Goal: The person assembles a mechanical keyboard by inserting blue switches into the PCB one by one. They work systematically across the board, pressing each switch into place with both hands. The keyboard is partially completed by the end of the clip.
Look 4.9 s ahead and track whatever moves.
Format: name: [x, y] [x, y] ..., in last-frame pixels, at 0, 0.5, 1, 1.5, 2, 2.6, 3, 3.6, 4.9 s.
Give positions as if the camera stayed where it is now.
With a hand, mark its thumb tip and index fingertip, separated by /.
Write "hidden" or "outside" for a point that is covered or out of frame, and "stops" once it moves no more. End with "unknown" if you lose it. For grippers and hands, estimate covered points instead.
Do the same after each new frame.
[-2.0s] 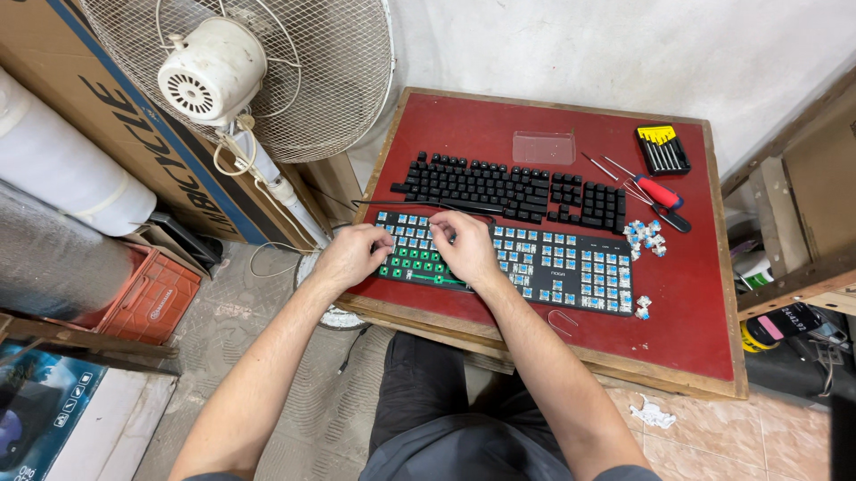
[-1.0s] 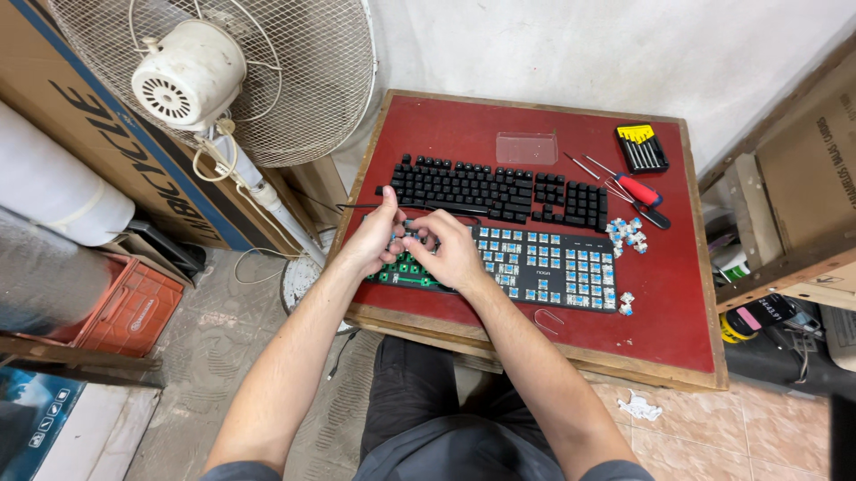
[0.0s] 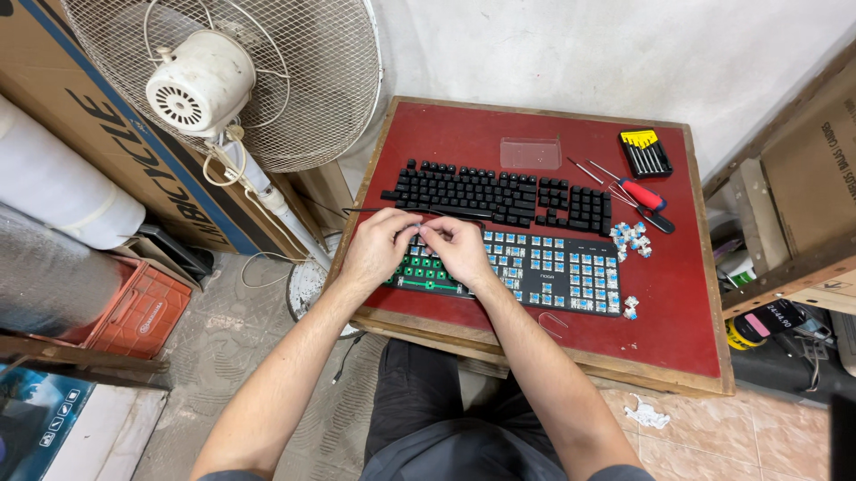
blue keyboard switch: [419, 228] [389, 251] hidden hidden hidden hidden hidden hidden hidden
left hand: [415, 226]/[421, 219] [386, 254]/[394, 247] [386, 259]/[393, 259] [389, 262]/[395, 265] [393, 266]/[397, 264] [404, 204]/[404, 198] [412, 212]/[416, 203] [410, 223]/[417, 221] [381, 210]/[390, 205]

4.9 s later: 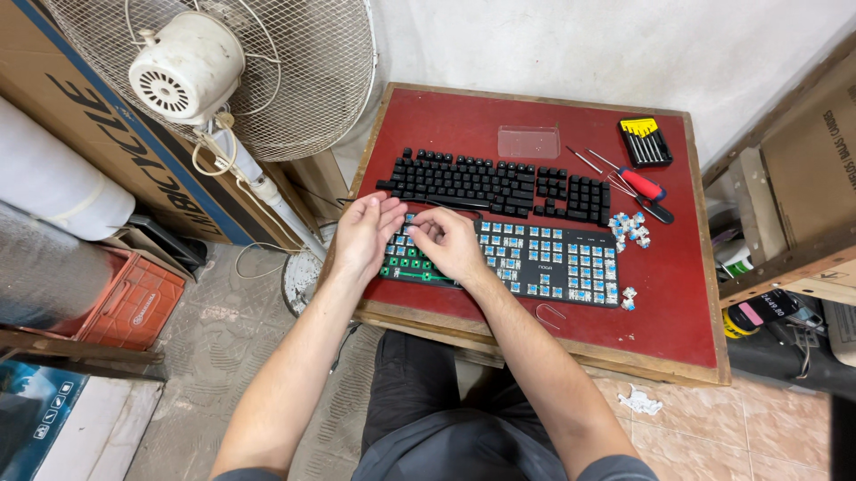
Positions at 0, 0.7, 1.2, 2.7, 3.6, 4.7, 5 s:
blue keyboard switch: hidden hidden hidden hidden [422, 212] [422, 250] hidden
left hand: [374, 199]/[384, 194] [375, 189]/[390, 189] [412, 231]/[416, 225] [407, 252]/[410, 251] [419, 225]/[423, 205] [419, 254]/[423, 251] [419, 257]/[420, 254]
right hand: [413, 229]/[413, 222] [417, 226]/[419, 216] [419, 228]/[420, 224] [427, 216]/[422, 216] [427, 223]/[424, 223] [429, 214]/[437, 242] [429, 213]/[436, 242]

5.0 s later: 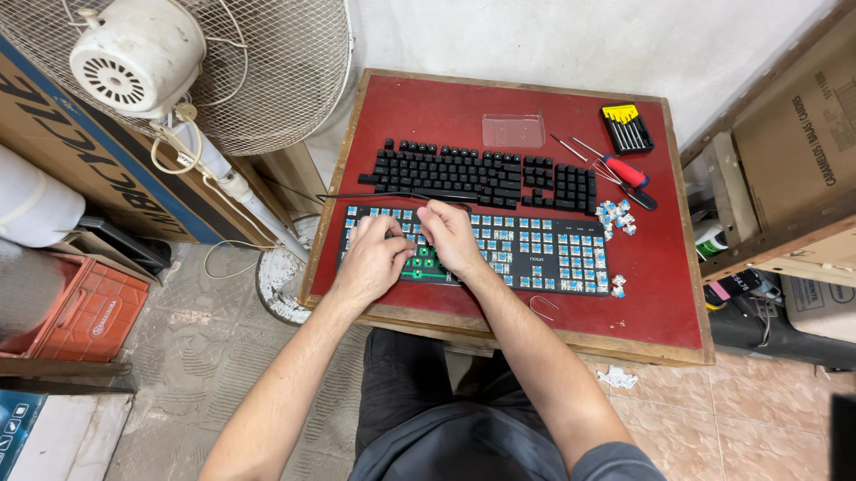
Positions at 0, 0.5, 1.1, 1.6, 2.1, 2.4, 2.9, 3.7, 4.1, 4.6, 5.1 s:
blue keyboard switch: [618, 281] [618, 281] [618, 281] [618, 281] [623, 284] [554, 270] [431, 243] [425, 250] hidden hidden hidden
blue keyboard switch: [618, 291] [618, 291] [618, 291] [618, 291] hidden hidden hidden [452, 236] [452, 237] [436, 252] hidden
left hand: [409, 253]/[410, 250] [410, 231]/[412, 206] [416, 237]/[425, 213] [420, 236]/[424, 214] [419, 237]/[421, 219] [424, 230]/[428, 222] [432, 250]/[431, 227] [426, 252]/[425, 251] [430, 251]/[423, 251] [416, 238]/[412, 222] [415, 238]/[414, 224]
right hand: [419, 208]/[428, 238] [418, 210]/[425, 240] [410, 261]/[437, 212] [495, 254]/[503, 224] [620, 291]/[619, 278] [545, 265]/[544, 256] [436, 262]/[431, 253] [451, 240]/[448, 225] [448, 239]/[451, 229] [440, 252]/[435, 248] [440, 248]/[439, 247]

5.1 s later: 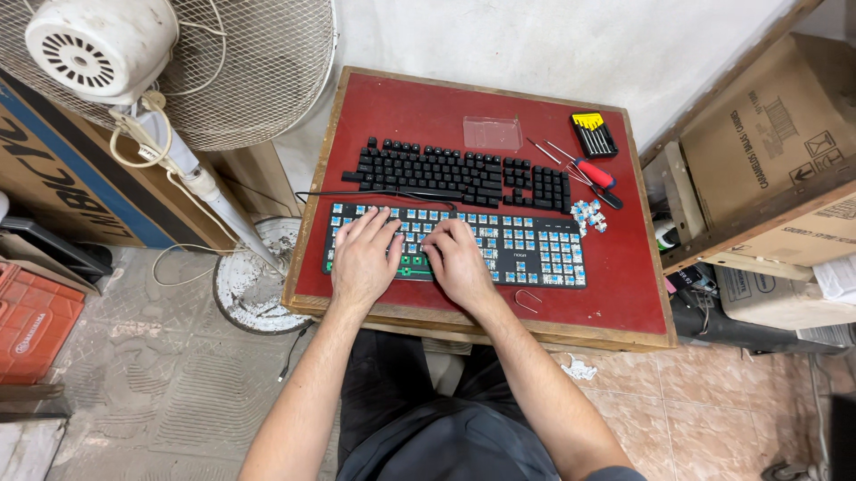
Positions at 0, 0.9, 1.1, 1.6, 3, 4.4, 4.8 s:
left hand: [401, 235]/[400, 222] [400, 237]/[392, 206] [400, 237]/[393, 207] [420, 237]/[422, 211] [486, 254]/[486, 240] stops
right hand: [426, 245]/[425, 244] [419, 248]/[431, 216] [414, 253]/[437, 218] [479, 237]/[486, 214] [581, 221]/[589, 224] [579, 223]/[587, 235] [584, 224]/[592, 238]

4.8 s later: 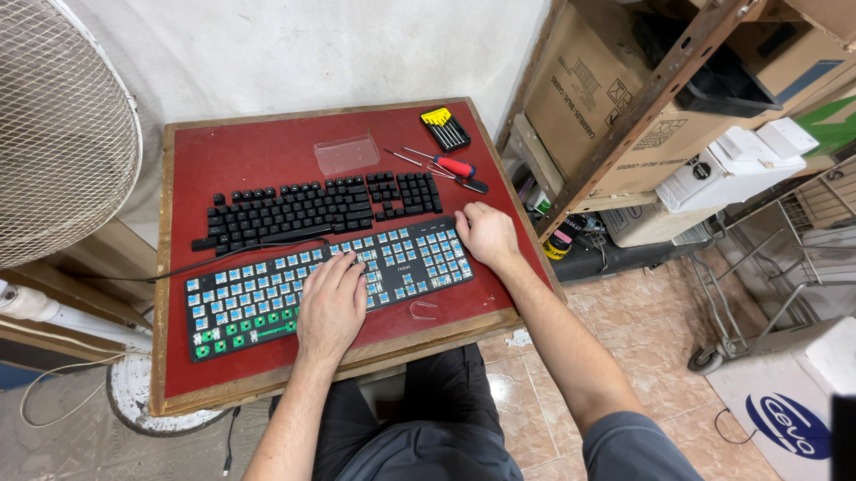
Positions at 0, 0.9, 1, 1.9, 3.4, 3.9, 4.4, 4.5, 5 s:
blue keyboard switch: hidden hidden hidden hidden [294, 293] [308, 305] hidden hidden hidden
left hand: [363, 277]/[363, 264] [363, 276]/[362, 264] [363, 276]/[362, 264] [359, 276]/[363, 263] [298, 301]/[297, 283] [306, 308]/[309, 298] [311, 303]/[311, 302] [314, 304]/[313, 303] [364, 292]/[362, 277]
right hand: [455, 214]/[467, 224] [495, 183]/[487, 202] [478, 196]/[476, 209] [459, 232]/[473, 239] [338, 237]/[333, 256] [333, 240]/[330, 259] [338, 238]/[333, 258] [346, 234]/[339, 255] [372, 218]/[359, 239]

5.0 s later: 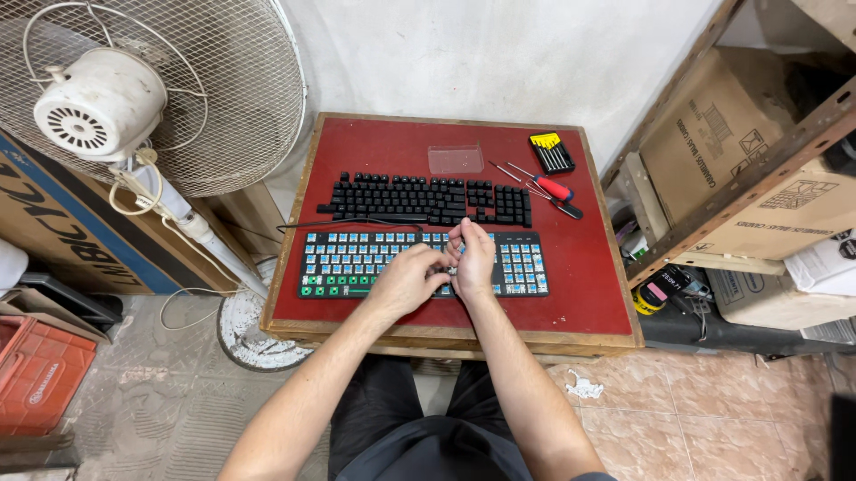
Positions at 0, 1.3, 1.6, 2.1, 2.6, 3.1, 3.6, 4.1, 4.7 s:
blue keyboard switch: [451, 270] [384, 274] hidden hidden hidden hidden hidden hidden hidden
blue keyboard switch: hidden hidden hidden hidden hidden [447, 262] [368, 256] [370, 277] hidden
left hand: [444, 279]/[446, 266] [378, 279]/[387, 271] [381, 282]/[390, 275] [380, 279]/[394, 274] [432, 269]/[434, 260] [445, 269]/[445, 259] [370, 262]/[377, 247] [369, 279]/[374, 274] [373, 282]/[370, 282]

